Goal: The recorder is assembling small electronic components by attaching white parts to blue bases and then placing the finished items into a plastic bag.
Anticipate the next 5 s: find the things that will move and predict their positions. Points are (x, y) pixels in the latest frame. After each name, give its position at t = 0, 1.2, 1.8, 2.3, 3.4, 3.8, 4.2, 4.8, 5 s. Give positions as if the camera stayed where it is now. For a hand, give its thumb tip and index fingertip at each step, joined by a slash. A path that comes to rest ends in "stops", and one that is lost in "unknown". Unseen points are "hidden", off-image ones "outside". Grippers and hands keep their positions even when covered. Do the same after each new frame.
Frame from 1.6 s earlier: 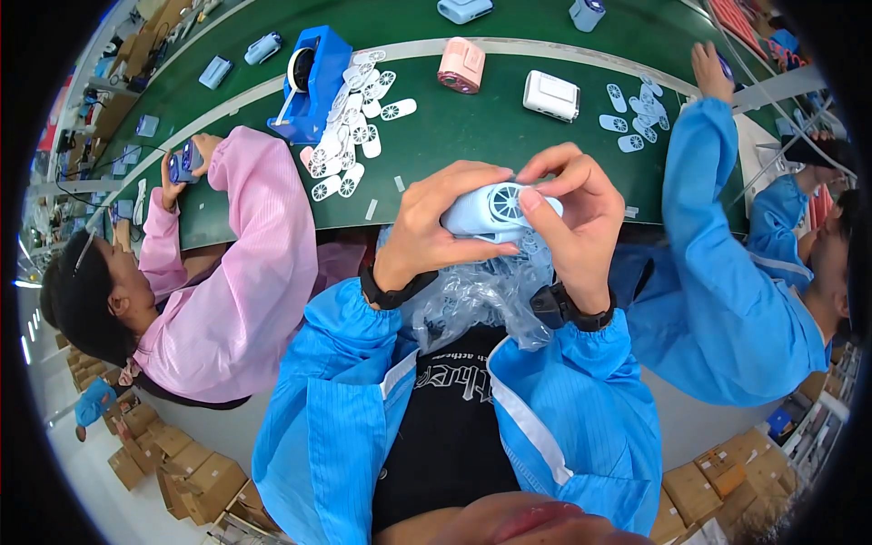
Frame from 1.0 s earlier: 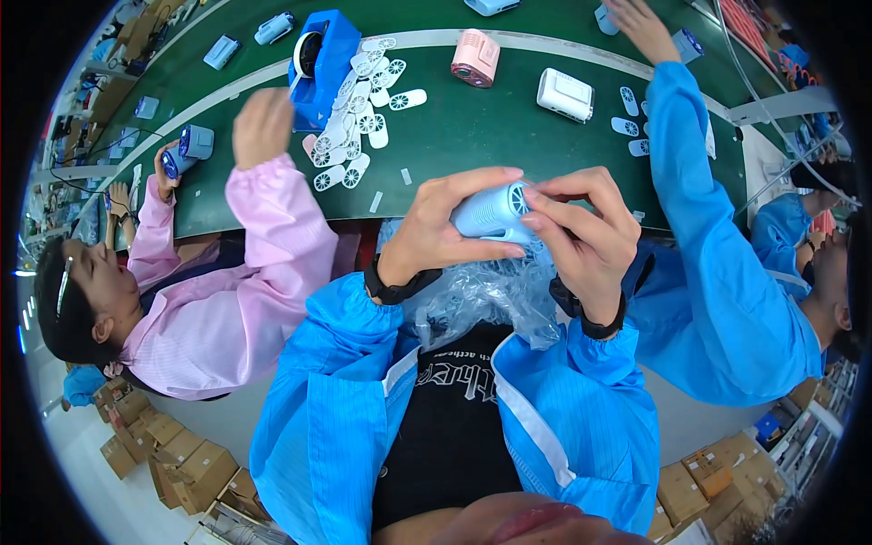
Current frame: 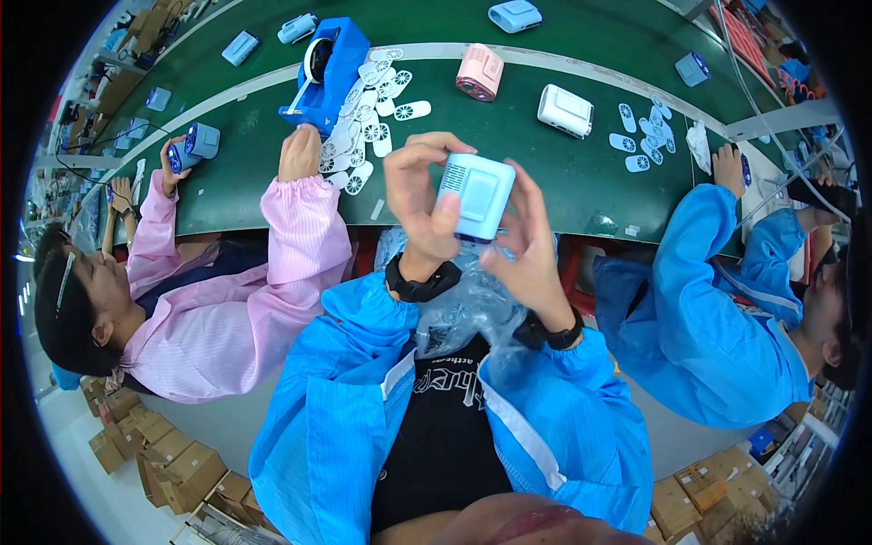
light blue fan body: (474, 196) hidden (523, 172) (496, 12) (518, 22) hidden hidden hidden hidden
light blue fan body: (515, 16) (515, 16) (515, 16) (515, 16) (483, 164) (483, 160) (487, 202) (474, 215) (479, 219)
light blue grille plate: hidden hidden hidden hidden (611, 147) (551, 207) (510, 186) (509, 201) (504, 195)
left hand: (462, 195)/(442, 141) (577, 167)/(560, 168) (483, 162)/(488, 152) (470, 162)/(474, 164) (492, 168)/(490, 148) (481, 152)/(488, 141) (501, 232)/(504, 161) (505, 260)/(500, 164) (496, 246)/(492, 174)
right hand: (458, 243)/(498, 168) (509, 199)/(505, 165) (522, 188)/(523, 139) (476, 16)/outside (587, 164)/(610, 149) (538, 240)/(538, 215) (541, 197)/(541, 179) (525, 233)/(517, 210) (510, 251)/(507, 209)

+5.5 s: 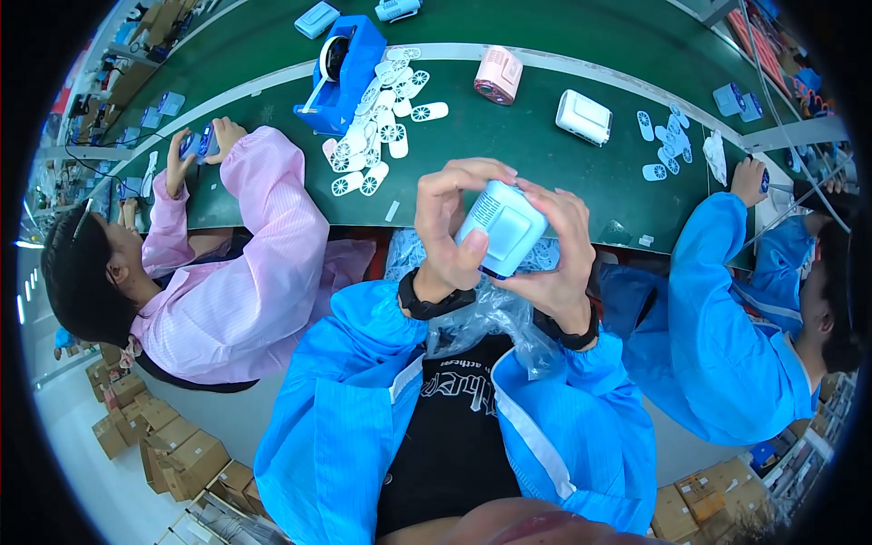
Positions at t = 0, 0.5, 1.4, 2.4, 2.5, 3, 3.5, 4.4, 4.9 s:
light blue fan body: (500, 228) (520, 191) hidden (574, 22) (575, 22) (591, 20) stops
white fan body: (583, 117) (583, 117) (583, 117) (583, 117) (583, 117) (557, 140) (395, 183) (462, 215) (476, 220)
white grille plate: (429, 112) (429, 112) (429, 112) (429, 112) (429, 112) (429, 112) (429, 111) (487, 203) (503, 208)
left hand: (486, 234)/(473, 163) (498, 213)/(469, 145) (607, 207)/(604, 201) (494, 168)/(501, 195) (482, 156)/(495, 197) (496, 156)/(508, 152) (384, 169)/(408, 155) (501, 251)/(481, 174) (508, 264)/(495, 184)
right hand: (498, 264)/(524, 197) (506, 232)/(544, 164) (543, 220)/(541, 187) (563, 17)/outside (564, 27)/(574, 3) (553, 170)/(565, 119) (440, 112)/(440, 98) (516, 220)/(494, 192) (534, 232)/(514, 202)

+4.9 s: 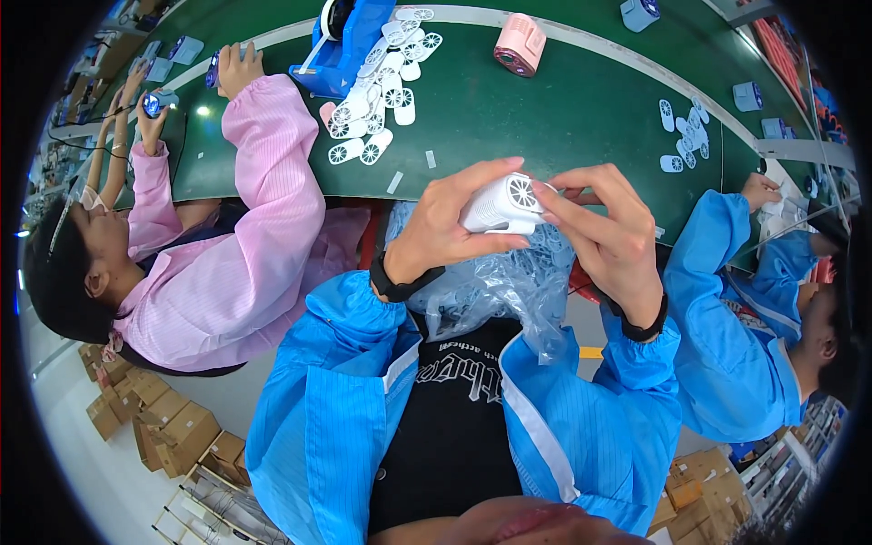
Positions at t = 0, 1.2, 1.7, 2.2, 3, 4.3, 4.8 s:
white fan body: (500, 206) (502, 197) (584, 155) hidden hidden outside outside
light blue fan body: outside outside outside outside outside outside (586, 38)
left hand: (523, 249)/(516, 163) (463, 205)/(461, 148) (541, 150)/(538, 114) (633, 180)/(621, 162) (623, 167)/(612, 157) (483, 124)/(487, 169) (498, 117)/(507, 114)
right hand: (555, 218)/(539, 186) (479, 258)/(516, 162) (583, 156)/(587, 115) (548, 154)/(550, 125) (545, 138)/(546, 114) outside (585, 53)/(593, 24)

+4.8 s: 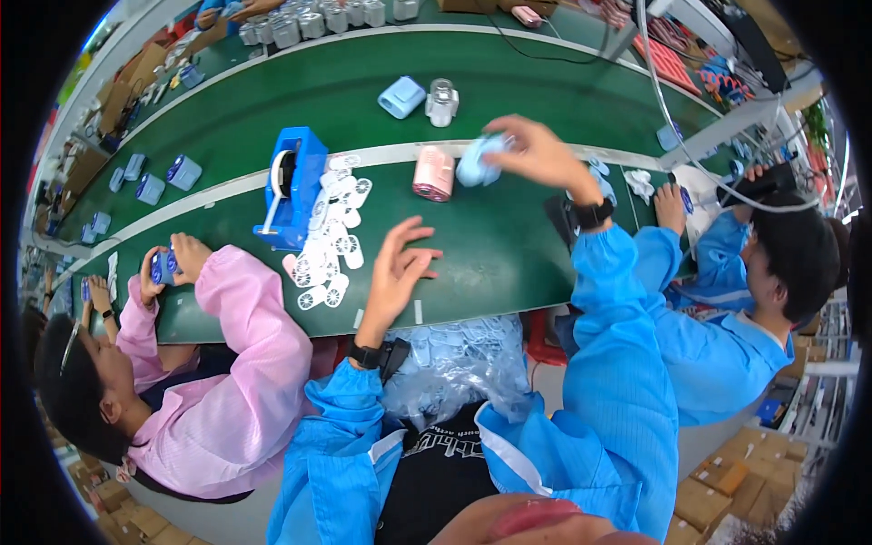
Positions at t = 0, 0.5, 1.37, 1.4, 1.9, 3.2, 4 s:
light blue fan body: (481, 159) (444, 277) (445, 288) (444, 290) (443, 305) (500, 239) hidden
light blue grille plate: hidden (568, 182) (462, 252) (463, 255) (449, 252) hidden hidden
left hand: (428, 246)/(435, 240) (421, 253)/(443, 247) (472, 298)/(444, 237) (473, 303)/(444, 240) (475, 299)/(439, 240) (485, 256)/(478, 227) (553, 228)/(538, 230)
right hand: (486, 167)/(489, 135) (556, 194)/(569, 184) (485, 267)/(464, 245) (487, 271)/(465, 248) (463, 326)/(458, 259) (502, 247)/(498, 210) (482, 254)/(482, 229)

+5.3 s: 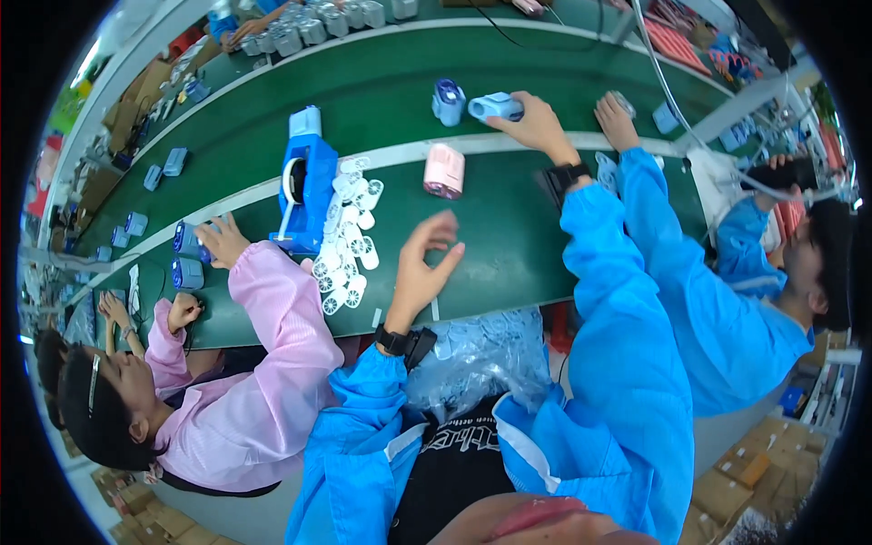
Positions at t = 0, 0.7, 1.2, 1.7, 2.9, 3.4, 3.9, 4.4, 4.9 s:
light blue fan body: (495, 108) (458, 266) (461, 278) (461, 324) (445, 292) (500, 240) hidden hidden hidden
light blue grille plate: hidden (572, 250) (537, 272) (482, 282) hidden hidden hidden hidden hidden
left hand: (459, 243)/(447, 220) (466, 252)/(448, 233) (491, 274)/(471, 233) (504, 328)/(472, 267) (411, 284)/(410, 252) (433, 243)/(424, 220) (565, 231)/(545, 227) (551, 230)/(538, 228) (548, 229)/(536, 226)
right hand: (488, 124)/(505, 100) (545, 279)/(561, 246) (542, 271)/(541, 255) (495, 277)/(496, 269) (451, 322)/(469, 246) (511, 250)/(499, 204) (493, 249)/(485, 217) (486, 251)/(481, 220) (494, 243)/(487, 215)

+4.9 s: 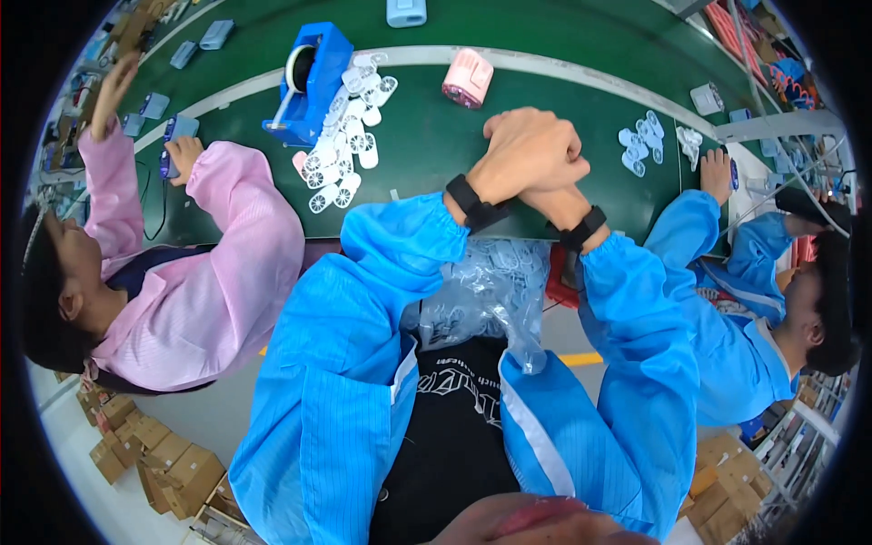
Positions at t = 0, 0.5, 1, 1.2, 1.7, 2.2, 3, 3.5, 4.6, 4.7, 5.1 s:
light blue fan body: hidden (518, 106) (511, 9) (541, 10) (541, 10) (541, 10) (541, 10) (541, 10) hidden hidden hidden
light blue fan body: (406, 11) (406, 11) (406, 11) (412, 3) (461, 178) (456, 177) (448, 224) (458, 229) (472, 187) (510, 176) hidden
light blue grille plate: hidden hidden hidden hidden hidden (623, 142) (478, 197) (482, 179) hidden hidden hidden
left hand: (571, 171)/(559, 166) (464, 168)/(467, 163) (466, 172)/(468, 177) (460, 172)/(463, 177) (464, 182)/(468, 148) (442, 171)/(450, 158) (489, 248)/(465, 170) (486, 231)/(465, 164) (465, 194)/(442, 146) (458, 175)/(442, 138) (548, 156)/(544, 135)
right hand: (508, 176)/(507, 144) (511, 123)/(528, 70) (495, 5)/outside (419, 27)/(451, 13) (473, 197)/(455, 141) (612, 145)/(624, 141) (498, 189)/(495, 179) (469, 244)/(491, 189) (482, 205)/(507, 148) (506, 191)/(520, 139) (504, 185)/(510, 154)

